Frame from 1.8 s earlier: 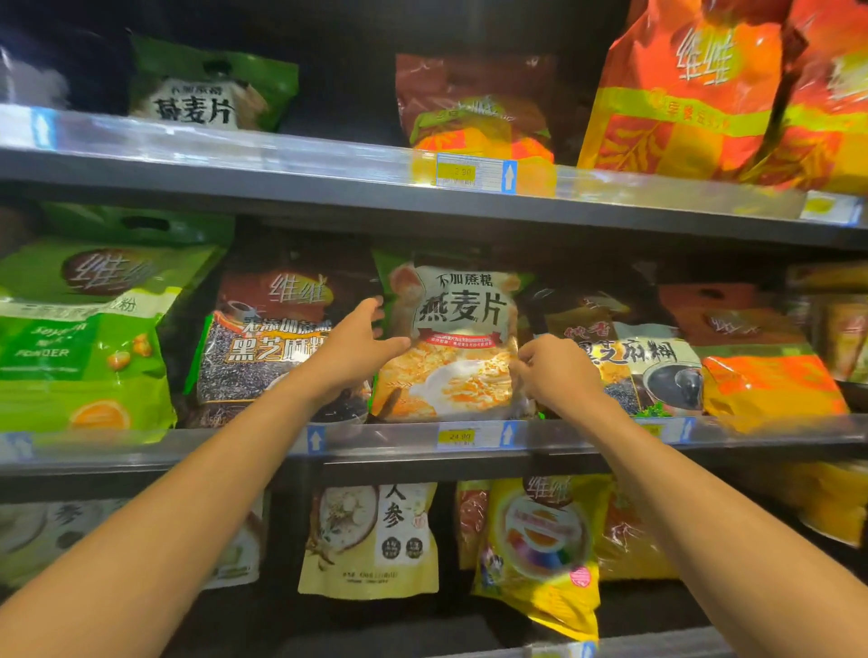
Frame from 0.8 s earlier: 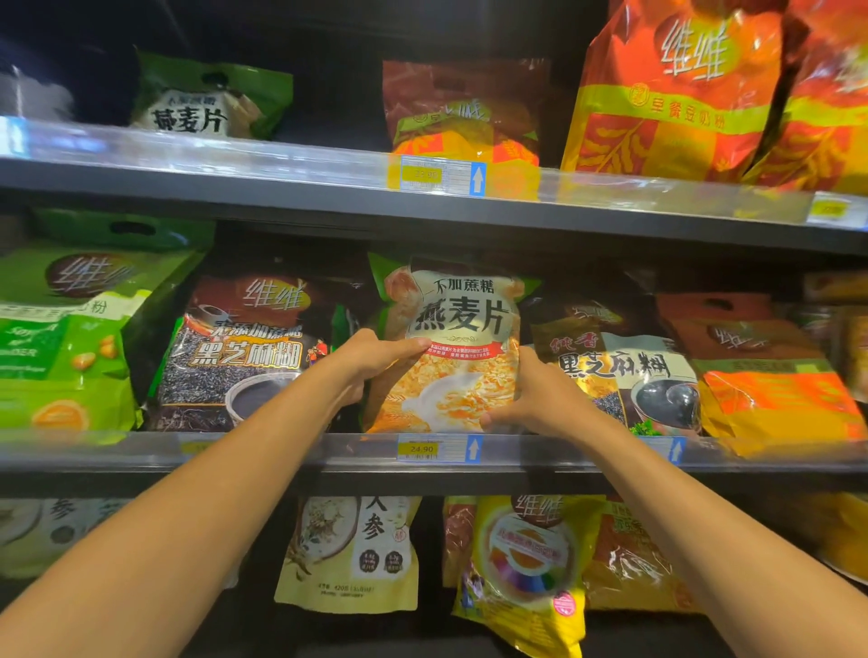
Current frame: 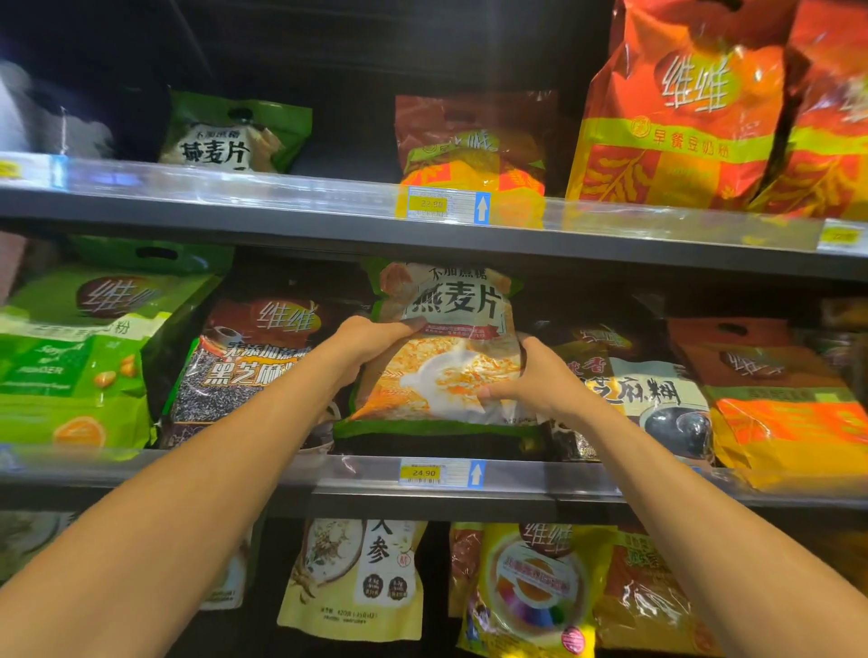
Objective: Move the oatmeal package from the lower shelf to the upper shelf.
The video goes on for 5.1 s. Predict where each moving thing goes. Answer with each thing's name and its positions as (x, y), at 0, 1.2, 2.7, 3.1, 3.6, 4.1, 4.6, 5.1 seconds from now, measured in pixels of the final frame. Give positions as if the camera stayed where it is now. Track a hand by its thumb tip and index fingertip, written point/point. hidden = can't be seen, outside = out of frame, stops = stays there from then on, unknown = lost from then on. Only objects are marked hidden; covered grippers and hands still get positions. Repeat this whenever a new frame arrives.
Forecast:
green-edged oatmeal bag: (443, 346) (423, 374) outside outside (63, 46) (140, 70) (162, 132) (157, 129)
left hand: (430, 315)/(397, 342) (397, 324)/(361, 362) outside outside (5, 6)/(40, 56) (101, 44)/(111, 78) (121, 120)/(112, 123) (108, 137)/(122, 127)
right hand: (479, 398)/(498, 350) (479, 406)/(485, 334) outside outside/(18, 115) (80, 61)/(119, 63) (155, 97)/(175, 87) (181, 171)/(211, 158) (189, 180)/(213, 168)

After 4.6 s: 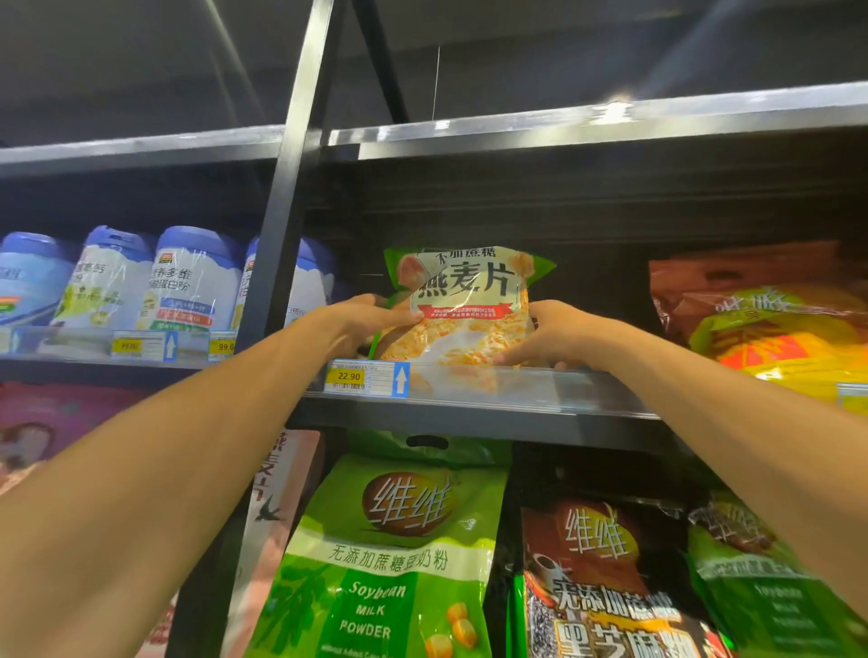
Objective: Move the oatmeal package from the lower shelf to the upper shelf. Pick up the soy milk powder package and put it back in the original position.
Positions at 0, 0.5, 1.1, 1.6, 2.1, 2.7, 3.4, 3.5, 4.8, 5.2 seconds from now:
left hand: (431, 315)/(400, 314) (434, 336)/(405, 316) (435, 345)/(404, 323) (424, 332)/(404, 295) (405, 383)/(398, 300) outside/(390, 497) outside/(354, 576) outside/(337, 580) (349, 547)/(319, 537) (349, 533)/(326, 522)
right hand: (490, 362)/(504, 343) (486, 368)/(498, 352) (492, 375)/(500, 358) (487, 332)/(517, 330) (529, 353)/(547, 308) (767, 602)/(758, 491) outside/(698, 647) outside/(640, 635) outside outside/(468, 600)

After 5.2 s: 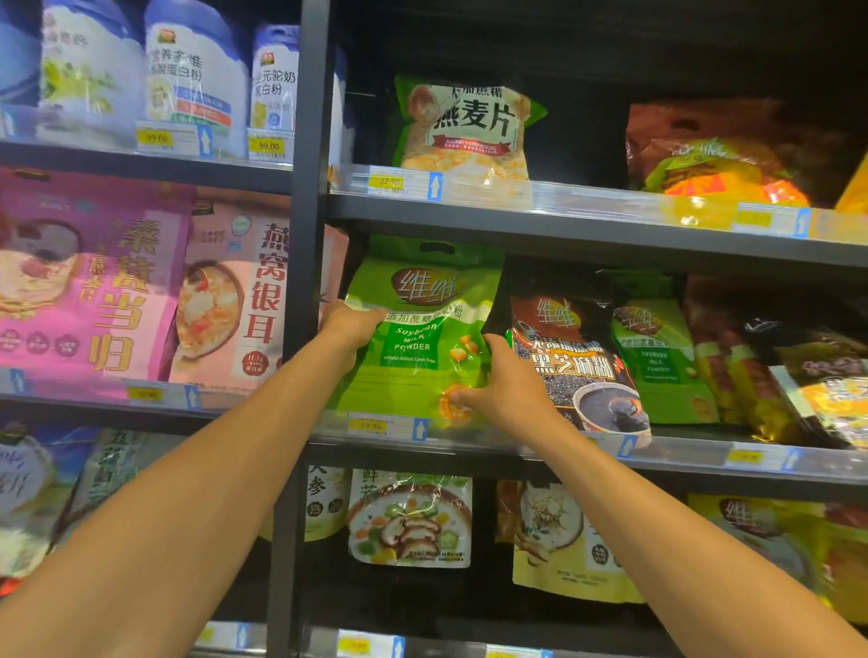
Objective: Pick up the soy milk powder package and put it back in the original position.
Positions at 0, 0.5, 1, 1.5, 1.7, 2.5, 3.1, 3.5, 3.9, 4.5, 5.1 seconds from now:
green soy milk powder bag: (418, 335) (432, 329) (459, 346) (496, 376) (520, 408) outside outside outside (803, 418) (721, 356) (697, 362)
left hand: (386, 310)/(360, 307) (393, 294)/(381, 305) (391, 294)/(398, 312) (420, 303)/(434, 318) (446, 336)/(462, 353) outside outside outside/(828, 521) (763, 385)/(763, 386) (687, 327)/(681, 325) (679, 342)/(677, 336)
right hand: (449, 394)/(481, 340) (487, 327)/(520, 295) (537, 380)/(541, 358) (571, 398)/(561, 395) (604, 448)/(588, 437) outside outside outside outside (790, 351)/(770, 363) (757, 371)/(750, 380)

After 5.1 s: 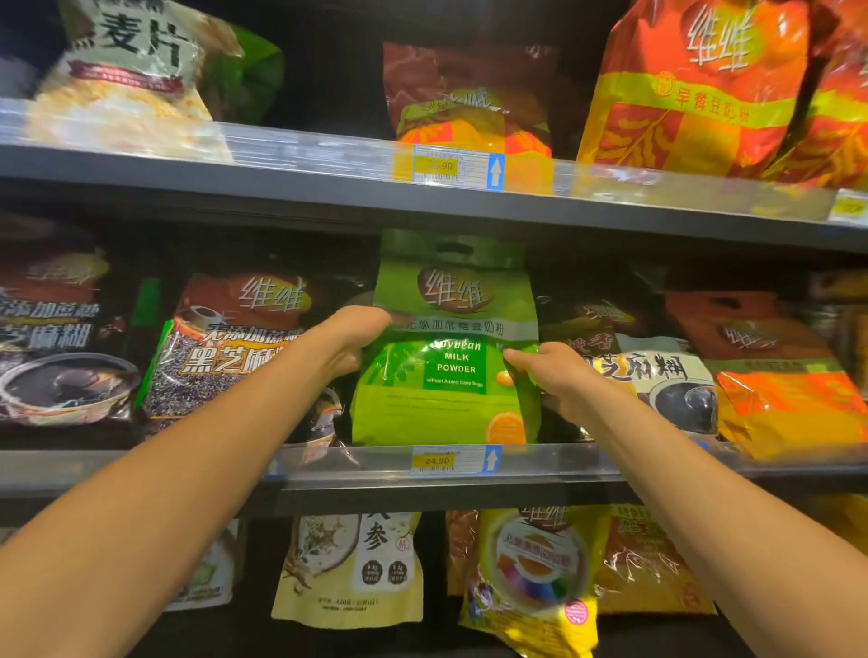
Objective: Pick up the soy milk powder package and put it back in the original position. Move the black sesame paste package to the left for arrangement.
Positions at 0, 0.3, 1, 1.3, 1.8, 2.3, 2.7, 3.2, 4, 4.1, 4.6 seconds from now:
black and red sesame paste bag: (237, 346) (237, 346) (237, 346) (237, 346) (237, 346) (237, 346) (237, 346) (237, 346) (214, 351) (215, 344) (144, 332)
left hand: (414, 325)/(415, 317) (410, 354)/(394, 330) (401, 400)/(392, 317) (393, 397)/(390, 343) (385, 382)/(397, 338) (333, 394)/(330, 342) (210, 424)/(199, 364) (152, 329)/(136, 295) (196, 308)/(202, 309) (190, 301)/(199, 300) (121, 287)/(132, 282)
right hand: (500, 354)/(502, 364) (485, 409)/(506, 378) (470, 422)/(509, 375) (469, 416)/(507, 375) (478, 418)/(509, 365) (458, 406)/(472, 355) (378, 434)/(395, 381) (274, 406)/(349, 343) (258, 406)/(304, 385) (255, 401)/(310, 374) (191, 379)/(239, 361)

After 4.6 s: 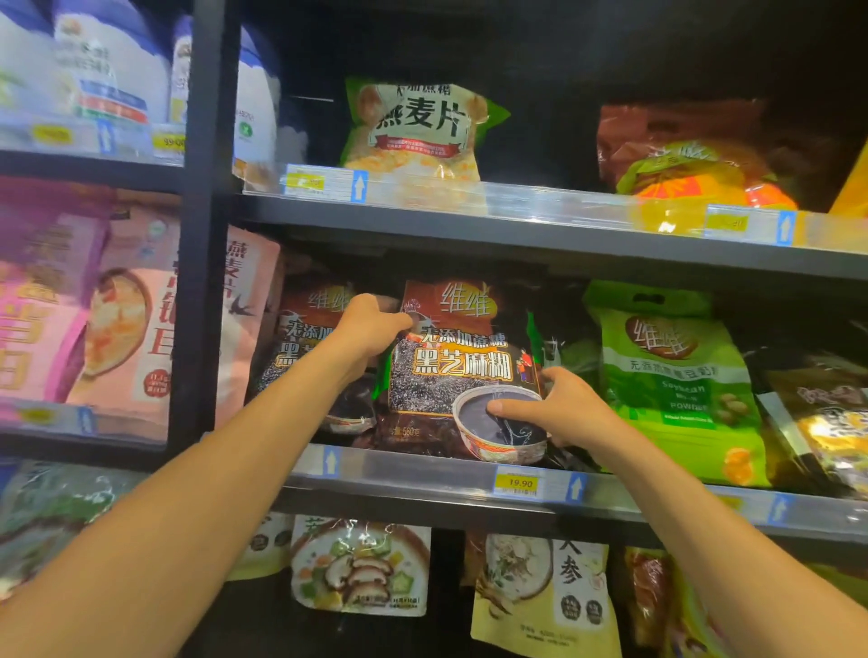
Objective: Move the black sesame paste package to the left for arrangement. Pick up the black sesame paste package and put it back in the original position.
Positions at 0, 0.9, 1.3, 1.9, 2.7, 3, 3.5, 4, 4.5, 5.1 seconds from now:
black and red sesame paste bag: (458, 361) (354, 362) (351, 363) (341, 361) stops
left hand: (417, 320)/(415, 315) (304, 325)/(306, 317) (313, 419)/(289, 339) (300, 412)/(268, 325) (336, 415)/(315, 360) (438, 495)/(421, 431) outside outside outside (845, 407)/(784, 387)
right hand: (490, 405)/(519, 390) (374, 419)/(418, 392) (380, 430)/(394, 404) (359, 426)/(387, 402) (414, 421)/(437, 398) (520, 517)/(545, 442) outside outside outside outside

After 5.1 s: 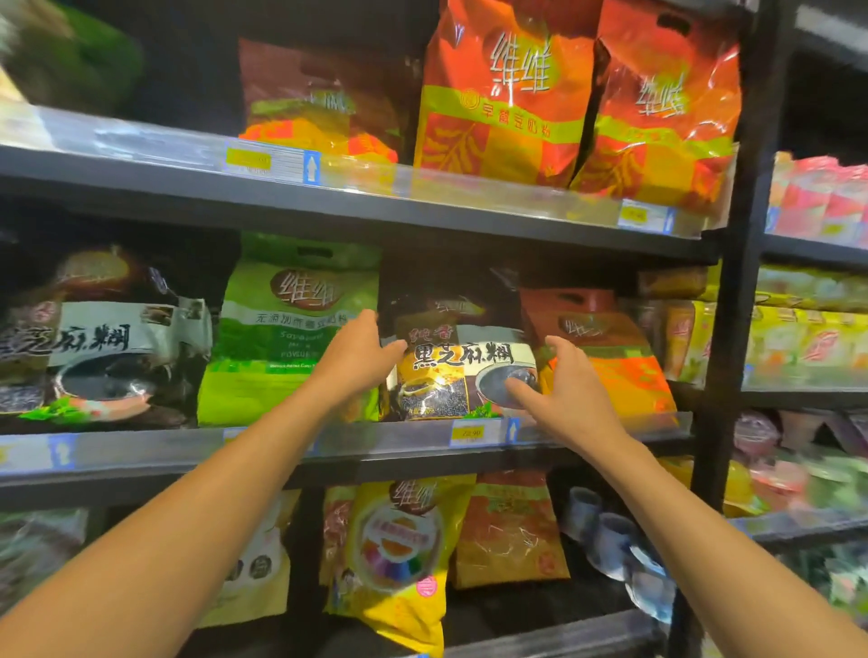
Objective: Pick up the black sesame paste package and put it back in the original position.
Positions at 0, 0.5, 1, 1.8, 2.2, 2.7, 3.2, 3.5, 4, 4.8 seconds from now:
black and gold sesame paste bag: (458, 353) (464, 354) (460, 341) (499, 362) (497, 413) (432, 539) outside outside hidden outside
left hand: (404, 341)/(377, 328) (422, 352)/(390, 329) (401, 330)/(378, 311) (449, 321)/(452, 330) (439, 372)/(443, 374) (358, 512)/(361, 510) outside outside unknown
right hand: (509, 381)/(548, 337) (500, 379)/(520, 355) (498, 341)/(518, 341) (556, 376)/(564, 352) (564, 450)/(558, 424) (507, 578)/(481, 555) outside outside unknown

